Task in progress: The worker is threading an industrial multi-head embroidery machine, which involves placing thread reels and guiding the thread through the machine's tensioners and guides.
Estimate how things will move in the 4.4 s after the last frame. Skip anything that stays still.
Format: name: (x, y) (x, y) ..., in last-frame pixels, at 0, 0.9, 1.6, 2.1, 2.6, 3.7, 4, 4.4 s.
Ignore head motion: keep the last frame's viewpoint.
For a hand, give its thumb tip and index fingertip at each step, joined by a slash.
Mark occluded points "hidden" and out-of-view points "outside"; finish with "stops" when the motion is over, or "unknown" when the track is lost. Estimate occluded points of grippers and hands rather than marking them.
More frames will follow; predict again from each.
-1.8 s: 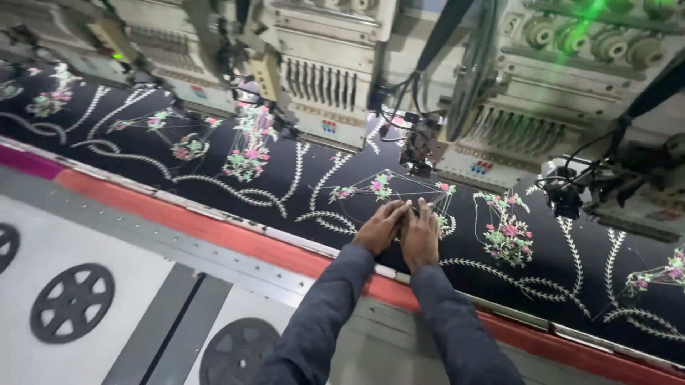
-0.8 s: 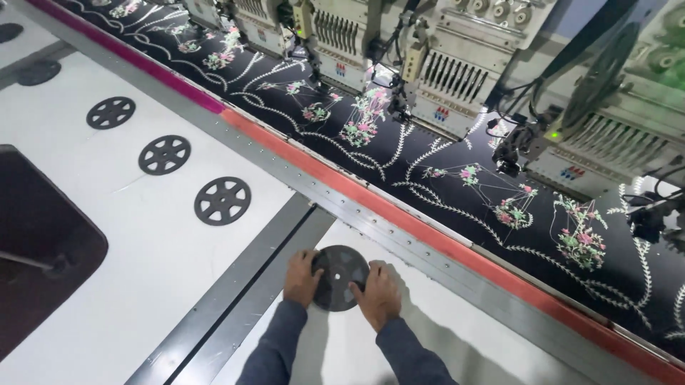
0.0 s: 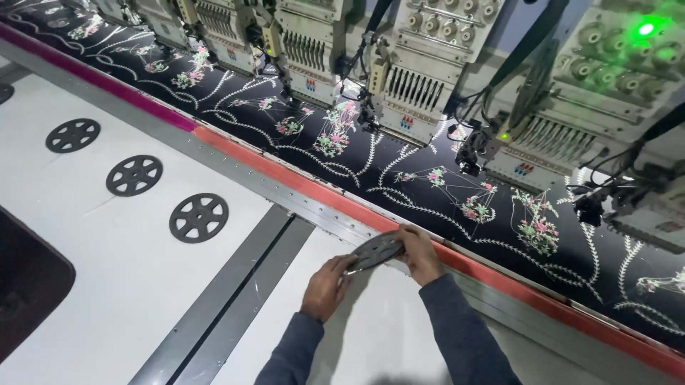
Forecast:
black spoked plastic reel: (377, 251) (424, 281) (464, 252) (450, 230) (391, 186) (343, 40) (351, 33) (350, 29)
left hand: (350, 276)/(356, 258) (378, 274)/(385, 266) (400, 329)/(407, 314) (376, 340)/(387, 322) (380, 206)/(384, 192) (334, 47)/(341, 58) (343, 40)/(348, 50) (343, 38)/(347, 44)
right hand: (396, 234)/(396, 231) (438, 271)/(433, 257) (498, 262)/(484, 240) (467, 244)/(456, 227) (407, 194)/(396, 184) (371, 30)/(376, 35) (359, 30)/(365, 32) (359, 29)/(359, 29)

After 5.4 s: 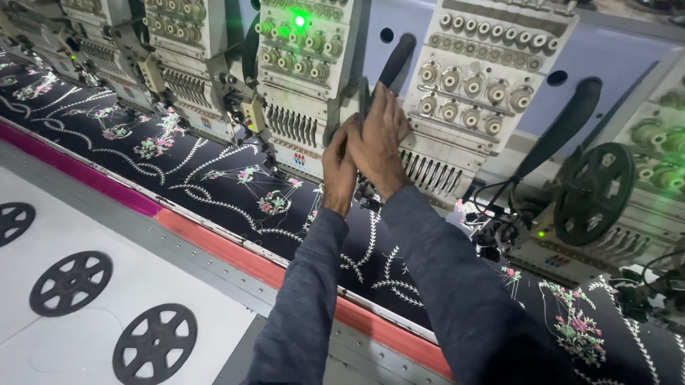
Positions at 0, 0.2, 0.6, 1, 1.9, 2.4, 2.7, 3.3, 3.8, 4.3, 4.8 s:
black spoked plastic reel: (363, 110) (374, 108) (376, 126) stops
left hand: (358, 135)/(359, 116) (362, 133)/(362, 112) (373, 118)/(370, 109) (349, 141)/(353, 139) (368, 221)/(362, 211) (357, 228)/(360, 224) (359, 222)/(356, 221) (354, 205)/(352, 202) stops
right hand: (351, 125)/(379, 83) (368, 121)/(395, 86) (403, 130)/(411, 113) (361, 207)/(362, 189) (355, 231)/(354, 225) (355, 232)/(355, 230) (355, 230)/(356, 227) (365, 219)/(366, 217) stops

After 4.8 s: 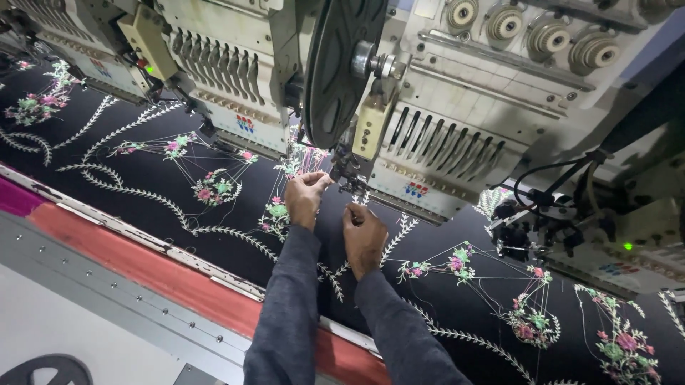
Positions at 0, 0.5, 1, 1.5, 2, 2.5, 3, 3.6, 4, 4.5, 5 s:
right hand: (347, 210)/(345, 205) (348, 210)/(345, 206) (346, 210)/(344, 205) (347, 210)/(344, 207) (347, 210)/(344, 206) (346, 208)/(345, 206) (340, 185)/(335, 189) stops

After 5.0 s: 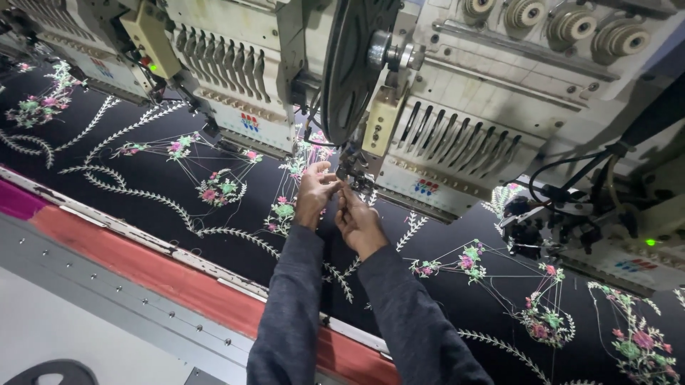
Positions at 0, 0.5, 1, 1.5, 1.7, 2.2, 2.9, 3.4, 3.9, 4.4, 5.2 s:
right hand: (344, 183)/(342, 190) (344, 183)/(342, 193) (342, 185)/(342, 193) (342, 181)/(341, 192) (341, 184)/(341, 194) (342, 182)/(340, 193) (342, 183)/(341, 194) (342, 184)/(341, 193) (342, 183)/(340, 192) (342, 185)/(341, 194) (354, 200)/(356, 192)

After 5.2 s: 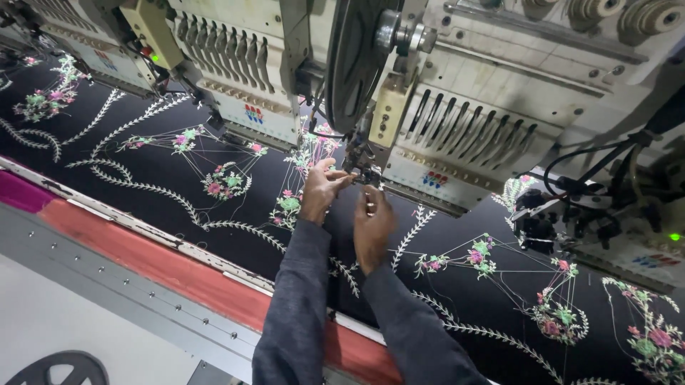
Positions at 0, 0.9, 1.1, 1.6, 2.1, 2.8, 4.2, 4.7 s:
left hand: (354, 178)/(336, 158) (355, 176)/(336, 160) (353, 180)/(336, 162) (362, 193)/(357, 185) (362, 195)/(363, 178) (366, 194)/(366, 179) (369, 355)/(369, 325) outside
right hand: (361, 193)/(364, 185) (357, 200)/(363, 178) (360, 200)/(365, 180) (363, 204)/(365, 180) (359, 200)/(362, 176) (359, 216)/(376, 183) (378, 381)/(372, 338) outside

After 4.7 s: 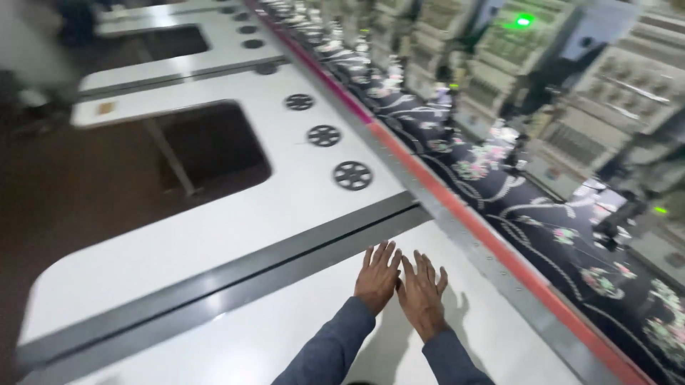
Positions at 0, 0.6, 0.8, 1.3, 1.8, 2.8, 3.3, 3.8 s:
left hand: (394, 277)/(399, 251) outside/(77, 364) outside outside outside (198, 233)/(225, 217) (338, 220)/(359, 212) (416, 267)/(432, 262)
right hand: (399, 280)/(404, 257) outside/(97, 364) outside outside outside (217, 241)/(242, 240) (348, 234)/(366, 241) (423, 275)/(440, 269)

